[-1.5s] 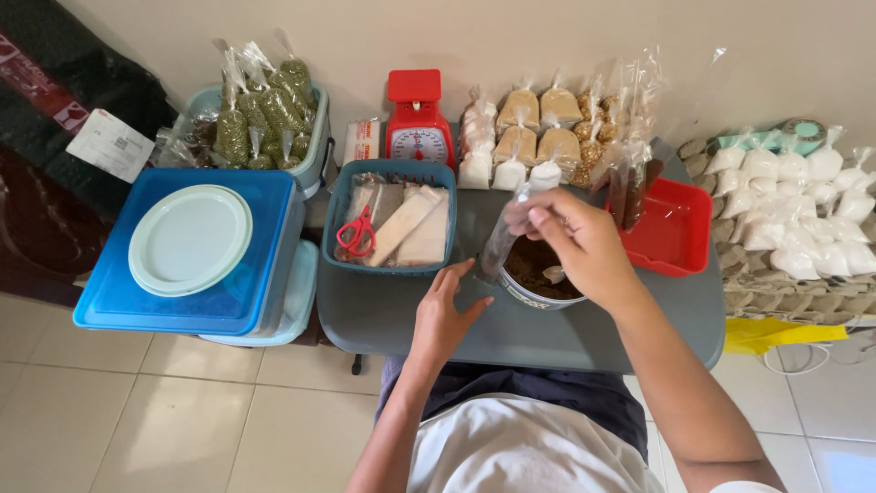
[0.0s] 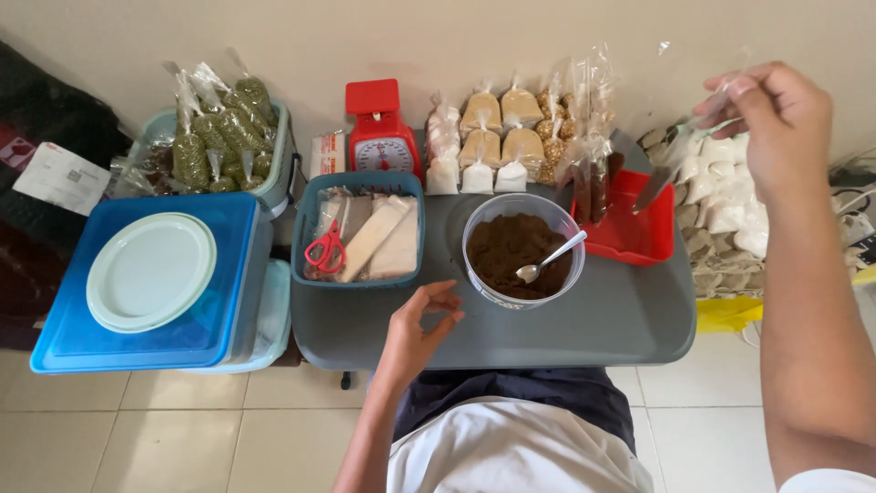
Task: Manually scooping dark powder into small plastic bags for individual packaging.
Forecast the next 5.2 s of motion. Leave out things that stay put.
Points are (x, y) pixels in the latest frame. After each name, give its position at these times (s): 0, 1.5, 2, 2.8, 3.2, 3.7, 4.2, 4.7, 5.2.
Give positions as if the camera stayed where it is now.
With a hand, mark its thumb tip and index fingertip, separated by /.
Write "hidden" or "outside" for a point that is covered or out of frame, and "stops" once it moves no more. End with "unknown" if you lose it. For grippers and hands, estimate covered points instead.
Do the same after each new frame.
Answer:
narrow clear plastic bag of dark powder: (680, 153) (612, 175) (608, 176) (608, 176) (608, 176) (625, 164) (464, 282) (446, 265) (456, 264)
left hand: (459, 316)/(453, 285) (458, 319)/(453, 286) (454, 307)/(452, 305) (457, 276)/(454, 273) (456, 275)/(449, 262) (448, 286)/(441, 261) (412, 273)/(405, 247) (449, 256)/(436, 231) (461, 248)/(455, 241)
right hand: (737, 85)/(719, 93) (639, 125)/(639, 103) (693, 121)/(693, 108) (618, 262)/(587, 263) (631, 173)/(642, 164) (647, 130)/(651, 130) (489, 222)/(499, 211) (450, 258)/(453, 254) (564, 218)/(576, 204)

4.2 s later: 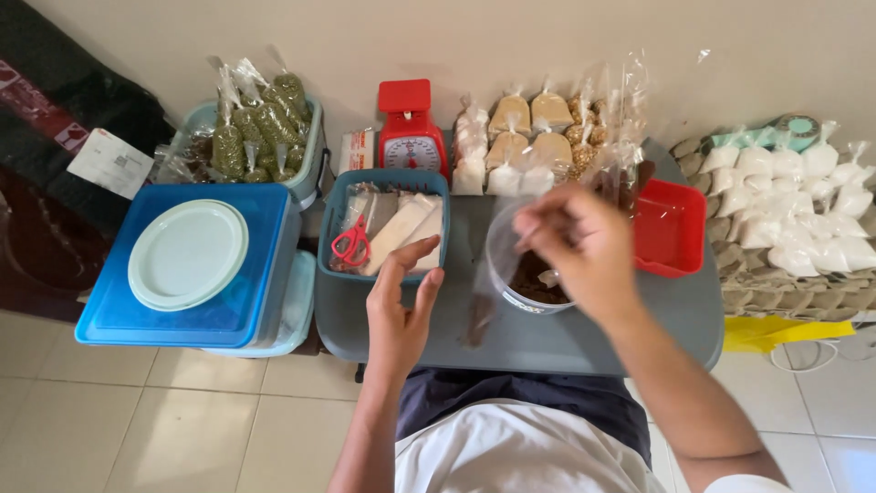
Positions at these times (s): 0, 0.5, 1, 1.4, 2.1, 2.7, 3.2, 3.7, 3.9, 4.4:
narrow clear plastic bag of dark powder: (490, 281) (471, 264) (480, 264) (484, 269) (435, 271) (492, 265) (493, 262) (504, 263) stops
metal spoon: (553, 277) (553, 277) (553, 277) (568, 267) (561, 270) (558, 264) (561, 260) (594, 244) (567, 257) (567, 258)
left hand: (439, 268)/(434, 242) (476, 255)/(463, 229) (487, 248)/(482, 241) (491, 252)/(486, 244) (446, 245)/(420, 246) (508, 256)/(498, 248) (506, 253)/(500, 246) (517, 255)/(507, 248) stops
right hand: (519, 222)/(530, 212) (476, 257)/(479, 253) (593, 224)/(606, 210) (596, 243)/(601, 234) (573, 257)/(568, 256) (576, 246)/(566, 255) (589, 239)/(576, 247) (639, 219)/(619, 229) (587, 238)/(578, 247) (603, 230)/(587, 242)

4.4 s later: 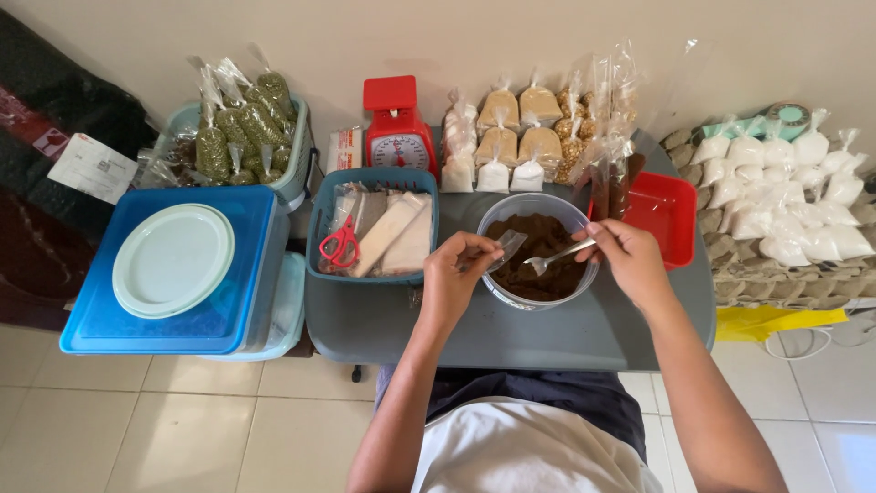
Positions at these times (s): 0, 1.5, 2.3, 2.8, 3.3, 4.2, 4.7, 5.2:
narrow clear plastic bag of dark powder: (490, 260) (507, 262) (494, 259) (464, 269) (452, 267) (468, 268) (472, 272) (470, 245)
metal spoon: (557, 255) (570, 227) (537, 231) (486, 240) (468, 234) (500, 237) (563, 207) (574, 247)
left hand: (501, 255)/(495, 251) (512, 255)/(513, 245) (504, 251)/(502, 235) (467, 240)/(471, 233) (445, 229)/(452, 229) (452, 227)/(463, 228) (478, 251)/(464, 224) (500, 203)/(484, 178)
right hand: (592, 226)/(577, 239) (612, 184)/(592, 201) (554, 206)/(543, 214) (496, 229)/(497, 232) (488, 234)/(488, 238) (546, 265)/(525, 250) (653, 199)/(619, 198) (587, 238)/(597, 219)

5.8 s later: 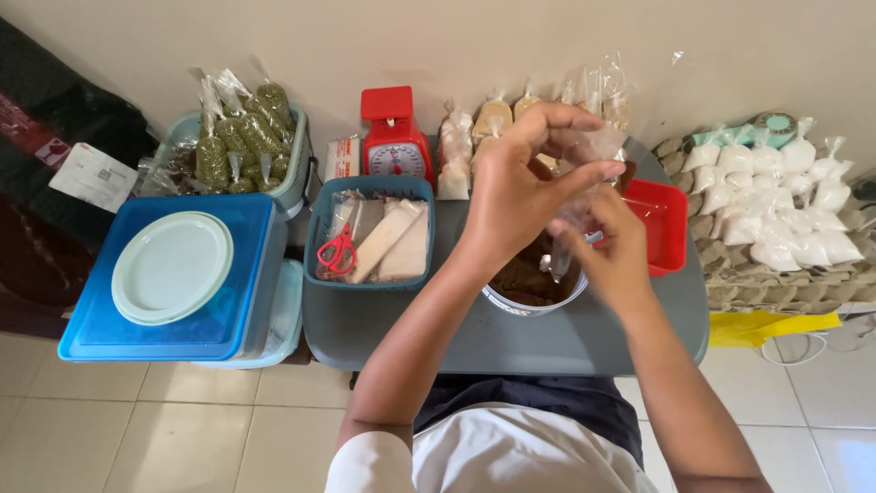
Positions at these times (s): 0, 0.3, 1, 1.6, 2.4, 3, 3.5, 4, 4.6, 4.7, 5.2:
narrow clear plastic bag of dark powder: (575, 212) (623, 188) (705, 179) (743, 178) (739, 171) (723, 151) (646, 176) (638, 167) (618, 168) stops
left hand: (618, 168)/(596, 127) (638, 152)/(608, 79) (464, 287)/(455, 266) (667, 258)/(665, 207) (648, 250)/(643, 221) (572, 286)/(555, 245) (458, 317)/(443, 289) (459, 318)/(447, 292) (455, 315)/(445, 293) (458, 309)/(454, 296) (494, 248)/(497, 240)
right hand: (547, 226)/(558, 213) (629, 166)/(625, 167) (714, 140)/(714, 144) (778, 105)/(761, 126) (814, 88)/(793, 113) (729, 113)/(734, 130) (647, 145)/(664, 153) (653, 143)/(653, 157) (668, 142)/(670, 133) (679, 143)/(691, 138) (595, 270)/(591, 269)

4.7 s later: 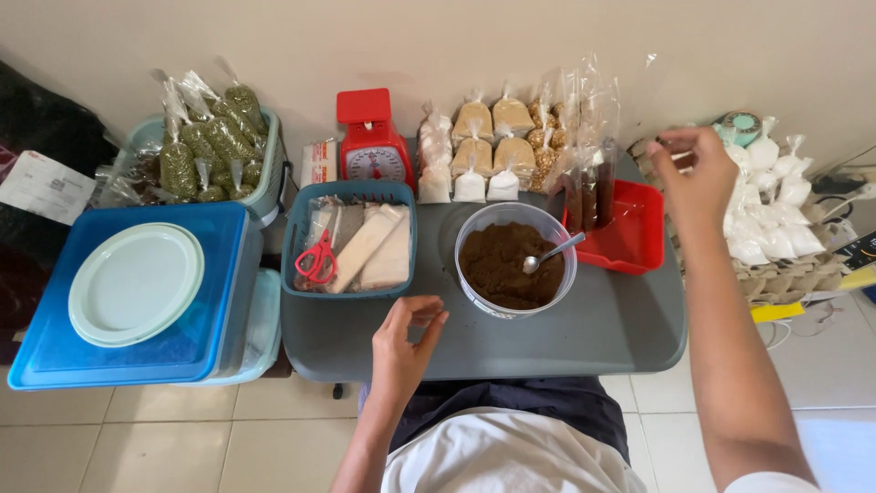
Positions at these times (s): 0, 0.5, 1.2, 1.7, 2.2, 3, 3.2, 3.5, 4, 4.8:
round clear tub of dark powder: (516, 260) (516, 260) (516, 260) (516, 260) (516, 260) (516, 260) (509, 254) (519, 230) (555, 223) (563, 227)
left hand: (442, 317)/(437, 304) (476, 253)/(478, 245) (511, 265)/(505, 233) (490, 386)/(500, 352) (478, 358)/(466, 306) (566, 392)/(566, 342) (529, 388)/(522, 332) (490, 358)/(470, 301) (544, 376)/(536, 321) (496, 312)/(474, 266)
right hand: (652, 145)/(663, 140) (576, 272)/(572, 271) (540, 285)/(542, 275) (605, 276)/(596, 270) (540, 362)/(573, 312) (545, 311)/(549, 274) (535, 308)/(551, 288) (550, 287)/(571, 279) (584, 283)/(607, 273) (589, 286)/(614, 273)

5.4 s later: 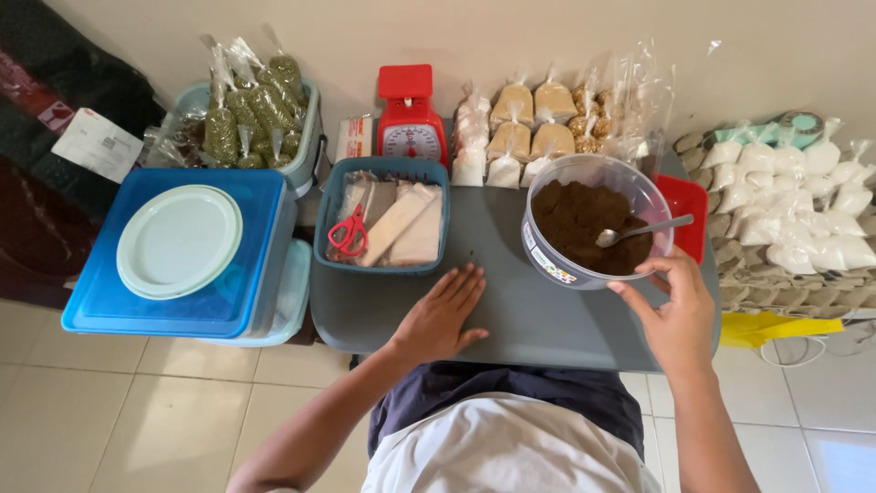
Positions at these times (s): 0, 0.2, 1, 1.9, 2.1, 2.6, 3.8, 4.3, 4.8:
round clear tub of dark powder: (597, 222) (595, 224) (592, 225) (590, 229) (583, 235) (561, 253) (551, 250) stops
left hand: (490, 335)/(485, 280) (504, 294)/(476, 244) (527, 266)/(490, 230) (511, 347)/(484, 293) (496, 329)/(470, 277) (468, 276)/(467, 251) (481, 234)/(476, 237) (463, 176)/(474, 182) (425, 147)/(457, 167)
right hand: (616, 284)/(643, 275) (613, 287)/(641, 276) (609, 283)/(640, 275) (606, 287)/(637, 280) (603, 291)/(631, 283) (583, 307)/(605, 296) (556, 318)/(565, 316) (508, 167)/(487, 157) (435, 173)/(435, 176)

